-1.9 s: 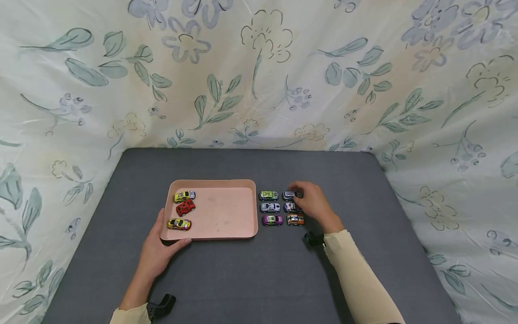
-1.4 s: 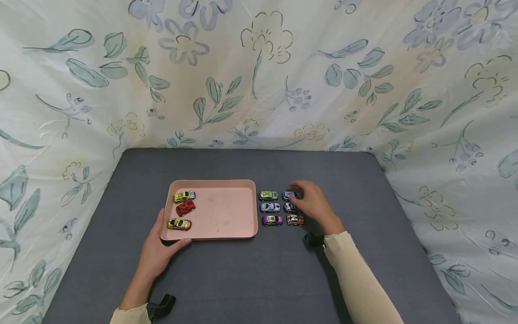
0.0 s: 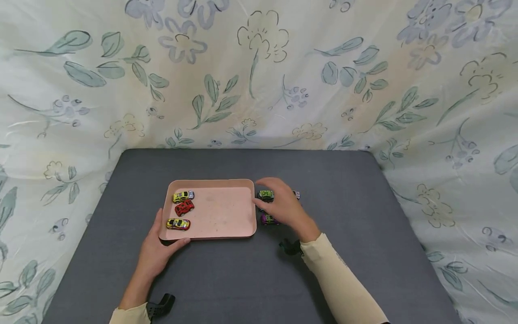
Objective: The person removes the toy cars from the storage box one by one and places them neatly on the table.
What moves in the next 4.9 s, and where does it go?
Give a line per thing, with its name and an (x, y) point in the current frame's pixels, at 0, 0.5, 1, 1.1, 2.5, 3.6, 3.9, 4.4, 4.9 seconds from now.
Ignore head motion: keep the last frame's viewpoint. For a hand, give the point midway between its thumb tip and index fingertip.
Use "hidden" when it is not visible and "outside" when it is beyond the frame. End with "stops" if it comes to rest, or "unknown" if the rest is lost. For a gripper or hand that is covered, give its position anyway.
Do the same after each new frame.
right hand: (256, 193) (233, 196) (217, 195) (214, 195) (182, 212) (178, 223) (176, 225) (177, 225) (182, 222)

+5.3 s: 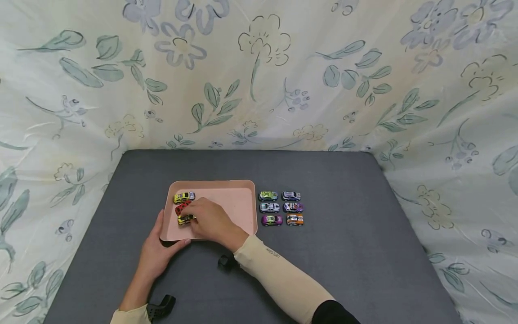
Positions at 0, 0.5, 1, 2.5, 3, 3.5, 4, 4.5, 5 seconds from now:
yellow toy car with black and red markings: (187, 219) (198, 213) (209, 206) (245, 194) (258, 191) (271, 189) (280, 188) (293, 186) (301, 185)
right hand: (188, 218) (198, 213) (209, 206) (245, 195) (259, 192) (271, 190) (280, 190) (294, 188) (303, 186)

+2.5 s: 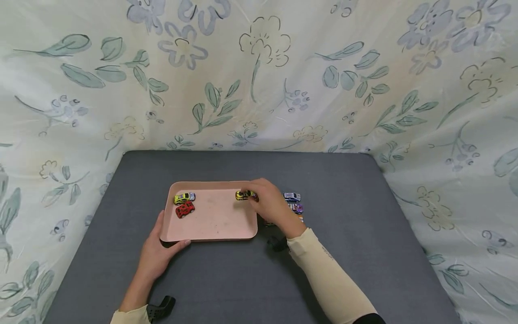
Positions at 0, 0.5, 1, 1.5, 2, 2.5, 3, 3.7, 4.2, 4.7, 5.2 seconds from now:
yellow toy car with black and red markings: (245, 194) (259, 189) (272, 188) (282, 188) (294, 185) (302, 182) (309, 185) (313, 190) stops
right hand: (245, 195) (259, 192) (271, 190) (281, 190) (294, 188) (304, 186) (310, 189) (315, 192) stops

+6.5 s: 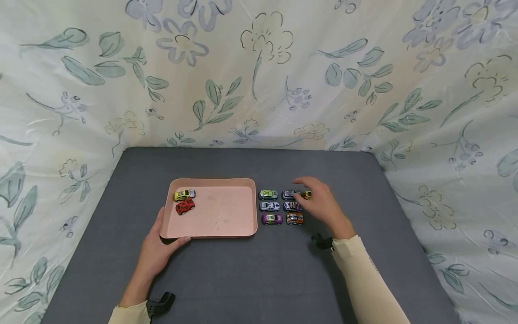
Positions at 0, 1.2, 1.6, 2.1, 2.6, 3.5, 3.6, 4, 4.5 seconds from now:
right hand: (295, 189) (268, 187) (257, 187) (242, 187) (230, 187) (214, 190) (212, 191) (207, 192) (199, 195)

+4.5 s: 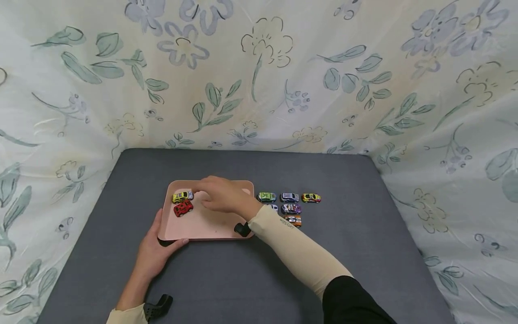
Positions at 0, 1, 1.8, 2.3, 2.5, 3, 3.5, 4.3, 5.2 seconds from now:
red toy car: (184, 208) (181, 209) (182, 208) (187, 207) (188, 206) (194, 204) (200, 201) (213, 197) (233, 194)
right hand: (197, 197) (179, 203) (181, 208) (189, 208) (190, 207) (194, 206) (201, 203) (213, 201) (232, 195)

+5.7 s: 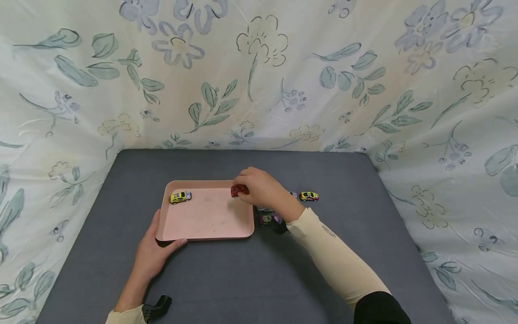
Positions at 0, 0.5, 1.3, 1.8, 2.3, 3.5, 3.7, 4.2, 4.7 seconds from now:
red toy car: (240, 190) (249, 190) (268, 190) (277, 191) (291, 194) (310, 201) (310, 204) stops
right hand: (237, 192) (247, 193) (266, 192) (276, 193) (289, 196) (310, 203) (310, 205) stops

